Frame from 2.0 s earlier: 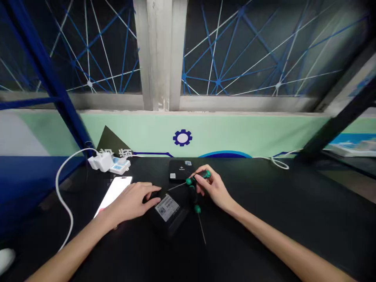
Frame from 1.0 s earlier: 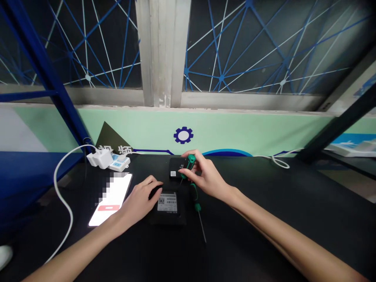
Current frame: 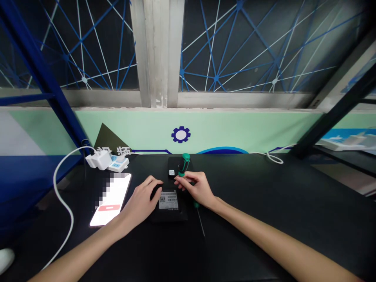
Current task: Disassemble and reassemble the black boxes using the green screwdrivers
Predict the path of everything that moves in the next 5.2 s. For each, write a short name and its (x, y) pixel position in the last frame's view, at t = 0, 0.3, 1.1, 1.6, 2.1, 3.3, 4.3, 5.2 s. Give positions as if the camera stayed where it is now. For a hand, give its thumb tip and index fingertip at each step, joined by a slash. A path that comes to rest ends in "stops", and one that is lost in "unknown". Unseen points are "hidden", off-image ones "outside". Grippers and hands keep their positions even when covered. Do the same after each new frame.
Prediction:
left hand: (160, 187)/(165, 185) (161, 186)/(165, 186) (160, 187)/(164, 185) (160, 187)/(164, 185) (160, 187)/(163, 185) (160, 187)/(163, 185) (161, 187)/(163, 185) (157, 190)/(157, 189)

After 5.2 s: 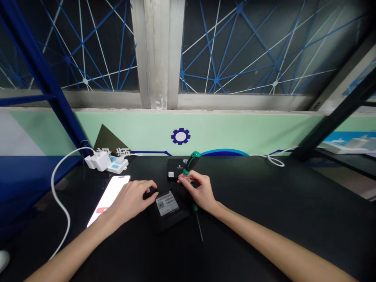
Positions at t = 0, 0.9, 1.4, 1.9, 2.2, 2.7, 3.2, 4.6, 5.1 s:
black box with labels: (168, 209) (166, 201) stops
left hand: (155, 192)/(156, 191) (157, 190)/(158, 182) stops

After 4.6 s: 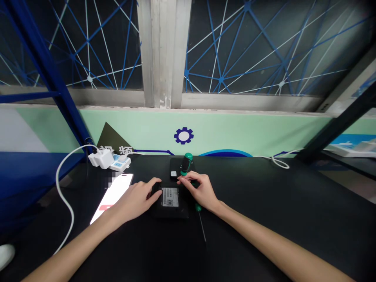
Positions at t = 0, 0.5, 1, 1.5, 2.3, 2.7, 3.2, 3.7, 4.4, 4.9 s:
left hand: (160, 190)/(162, 182) (160, 190)/(161, 182) (160, 190)/(161, 182) (160, 190)/(161, 182) (160, 190)/(161, 183) (155, 191)/(147, 194) (158, 195)/(142, 204) (159, 188)/(159, 178) stops

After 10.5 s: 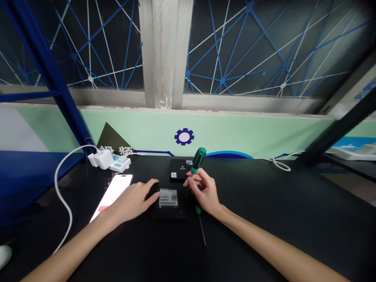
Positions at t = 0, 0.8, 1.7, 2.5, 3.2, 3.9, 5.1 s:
black box with labels: (169, 201) (169, 201) (169, 202) (168, 202) (168, 202) (168, 202) (165, 188)
green and black screwdriver: (194, 169) (201, 174) (195, 187) (189, 203) (183, 208) stops
left hand: (159, 192)/(158, 182) (159, 192)/(159, 182) (159, 192)/(158, 182) (160, 193)/(158, 183) (158, 193)/(156, 185) (158, 190)/(156, 185) (149, 169)/(158, 175)
right hand: (189, 177)/(189, 177) (194, 170)/(193, 173) (188, 174)/(193, 169) (183, 183)/(186, 183) (185, 183)/(185, 188) (177, 222)/(171, 183) (179, 197)/(171, 182)

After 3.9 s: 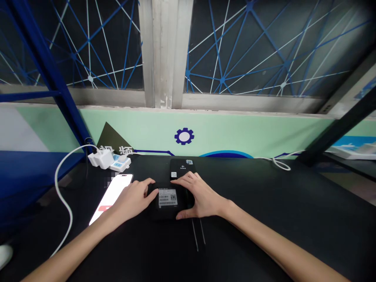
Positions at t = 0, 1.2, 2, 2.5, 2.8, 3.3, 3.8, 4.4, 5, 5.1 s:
black box with labels: (168, 201) (165, 188) (160, 197) (158, 198) (156, 201) (157, 203) (154, 195) (154, 188) (155, 185) (155, 182)
left hand: (158, 189)/(156, 185) (149, 169)/(158, 175) (154, 179)/(157, 174) (155, 189)/(152, 180) (153, 193)/(150, 177) (156, 198)/(145, 188) (153, 190)/(132, 193) (149, 179)/(138, 183) (147, 199)/(154, 194) (149, 195)/(156, 190)
right hand: (177, 221)/(171, 183) (179, 196)/(171, 182) (172, 219)/(169, 207) (176, 209)/(171, 200) (181, 196)/(177, 192) (182, 190)/(181, 193) stops

